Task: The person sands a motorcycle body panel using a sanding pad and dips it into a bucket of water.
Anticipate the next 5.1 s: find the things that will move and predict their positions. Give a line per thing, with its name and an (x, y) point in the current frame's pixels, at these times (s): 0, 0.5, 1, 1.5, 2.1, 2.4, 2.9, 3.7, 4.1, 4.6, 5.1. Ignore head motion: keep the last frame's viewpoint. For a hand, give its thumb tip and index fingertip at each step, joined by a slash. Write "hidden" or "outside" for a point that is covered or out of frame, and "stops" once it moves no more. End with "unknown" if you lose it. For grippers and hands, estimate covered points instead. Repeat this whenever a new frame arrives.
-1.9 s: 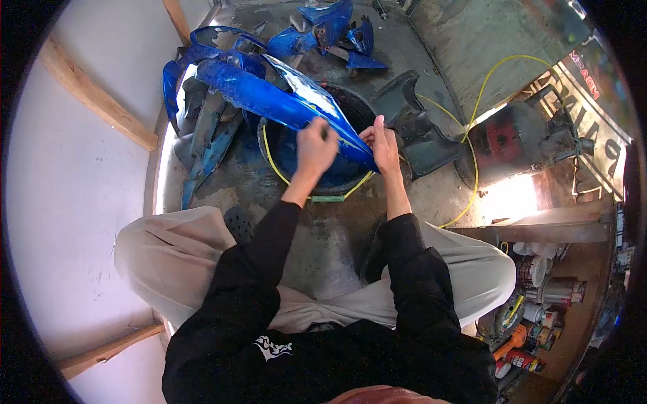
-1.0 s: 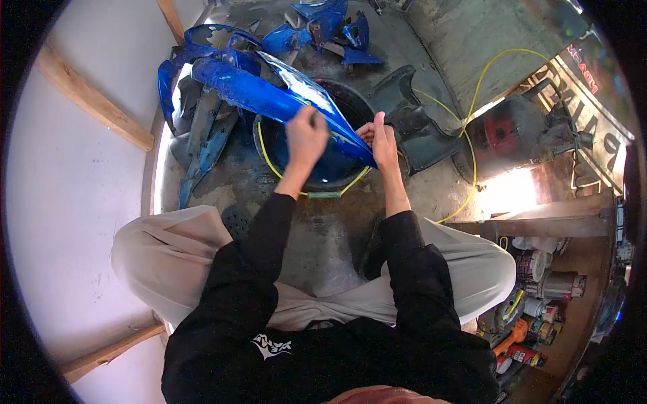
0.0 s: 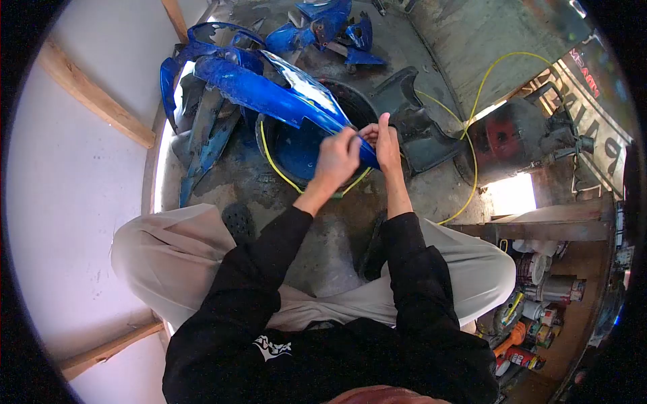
small dark gray sanding pad: (352, 138) (361, 140) (363, 134) (357, 129) (339, 122) (331, 118) (317, 108) (333, 124) (363, 137) (370, 147) (354, 129)
left hand: (357, 135)/(354, 133) (368, 140)/(366, 136) (370, 140)/(367, 136) (363, 134)/(358, 130) (348, 120)/(344, 118) (341, 113)/(335, 112) (327, 104)/(324, 105) (341, 116)/(337, 117) (366, 135)/(362, 135) (372, 144)/(370, 144) (359, 130)/(355, 129)

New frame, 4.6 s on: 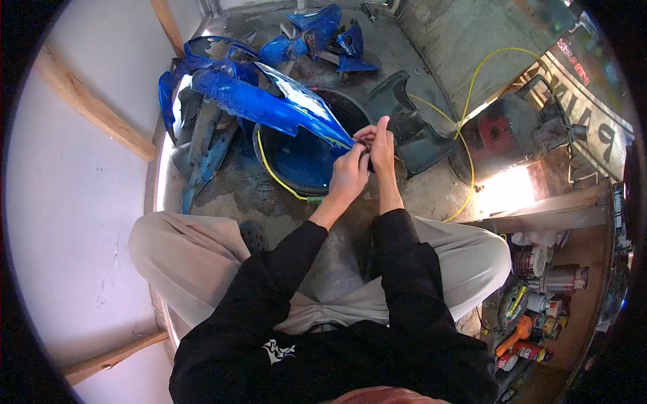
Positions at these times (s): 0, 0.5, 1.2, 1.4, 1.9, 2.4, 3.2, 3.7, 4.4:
small dark gray sanding pad: (363, 150) (346, 134) (344, 137) (297, 115) (315, 118) (343, 132) (309, 117) (296, 115) (327, 127)
left hand: (364, 147)/(362, 147) (351, 134)/(348, 133) (350, 136)/(346, 135) (304, 108)/(303, 109) (323, 113)/(319, 114) (350, 134)/(347, 133) (319, 115)/(316, 116) (304, 109)/(300, 109) (334, 124)/(331, 125)

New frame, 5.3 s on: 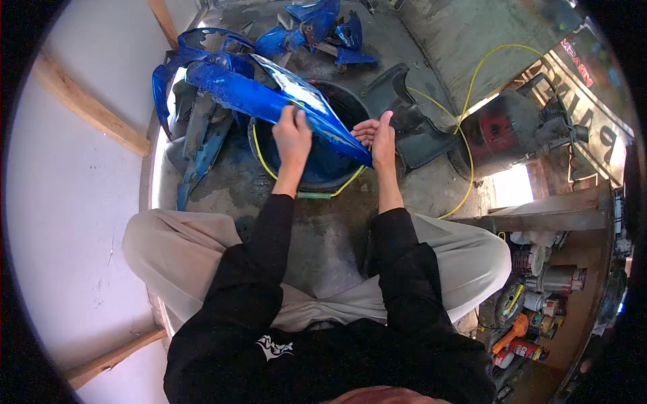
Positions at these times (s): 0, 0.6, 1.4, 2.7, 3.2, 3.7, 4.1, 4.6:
small dark gray sanding pad: (295, 114) (310, 122) (314, 123) (348, 132) (333, 126) (314, 114) (287, 107) (302, 111)
left hand: (302, 106)/(301, 108) (321, 116)/(319, 118) (318, 117)/(317, 122) (353, 133)/(350, 134) (338, 123)/(334, 125) (320, 112)/(317, 113) (297, 101)/(293, 103) (308, 105)/(305, 107)
right hand: (393, 108)/(357, 126) (387, 107)/(355, 127) (377, 106)/(353, 128) (376, 106)/(353, 125) (379, 106)/(352, 126) (381, 106)/(353, 126) (383, 107)/(355, 127) (386, 108)/(356, 126)

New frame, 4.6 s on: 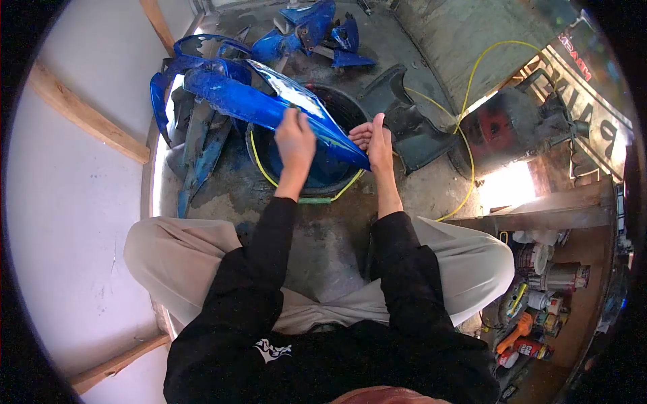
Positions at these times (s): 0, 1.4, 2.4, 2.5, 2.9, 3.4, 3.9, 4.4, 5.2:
small dark gray sanding pad: (298, 116) (361, 149) (337, 137) (360, 146) (326, 129) (298, 112) (288, 114) (298, 116) (342, 135)
left hand: (304, 110)/(301, 112) (363, 151)/(359, 147) (342, 136)/(338, 135) (362, 147)/(357, 146) (333, 126)/(329, 127) (305, 107)/(301, 109) (295, 108)/(291, 109) (305, 111)/(300, 110) (347, 138)/(343, 135)

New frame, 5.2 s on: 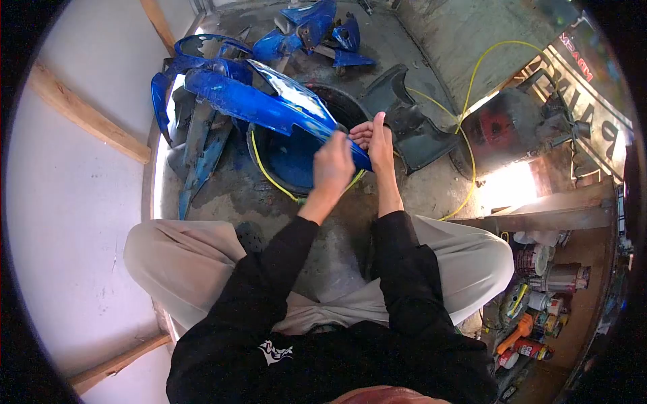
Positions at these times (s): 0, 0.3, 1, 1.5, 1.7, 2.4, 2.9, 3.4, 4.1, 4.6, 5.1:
small dark gray sanding pad: (344, 135) (310, 121) (301, 118) (294, 117) (363, 147) (317, 126) (333, 132) (316, 125) (307, 126) stops
left hand: (348, 138)/(344, 136) (316, 117)/(313, 117) (308, 116)/(304, 115) (302, 115)/(298, 114) (363, 150)/(360, 146) (325, 125)/(321, 126) (340, 129)/(336, 130) (322, 119)/(319, 119) (314, 122)/(313, 123) (310, 116)/(311, 120) (306, 115)/(307, 116)

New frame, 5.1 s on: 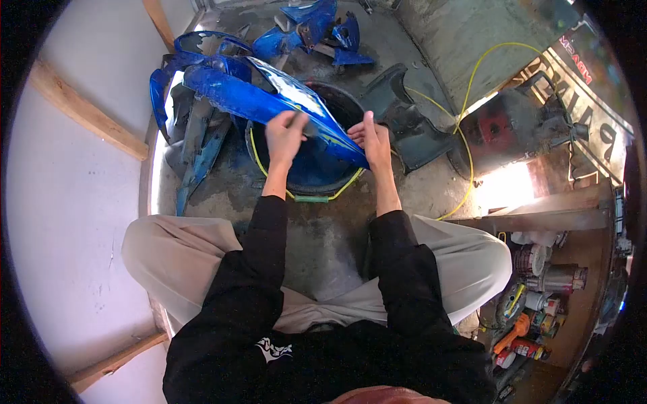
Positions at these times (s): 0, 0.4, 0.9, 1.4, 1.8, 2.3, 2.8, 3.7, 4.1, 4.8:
small dark gray sanding pad: (304, 125) (299, 165) (308, 157) (315, 151) (299, 159) (307, 155) (305, 137) (279, 89) (343, 129) (298, 111)
left hand: (306, 112)/(306, 113) (304, 159)/(302, 158) (293, 150)/(295, 145) (311, 142)/(316, 135) (297, 146)/(296, 141) (302, 153)/(311, 150) (301, 130)/(306, 122) (272, 98)/(278, 84) (338, 156)/(343, 129) (303, 134)/(299, 109)
right hand: (369, 108)/(351, 129) (338, 125)/(346, 141) (336, 128)/(344, 139) (336, 128)/(345, 140) (337, 128)/(345, 140) (336, 127)/(346, 140) (352, 113)/(350, 136) (357, 110)/(349, 135) (360, 111)/(351, 135) (371, 109)/(348, 135)

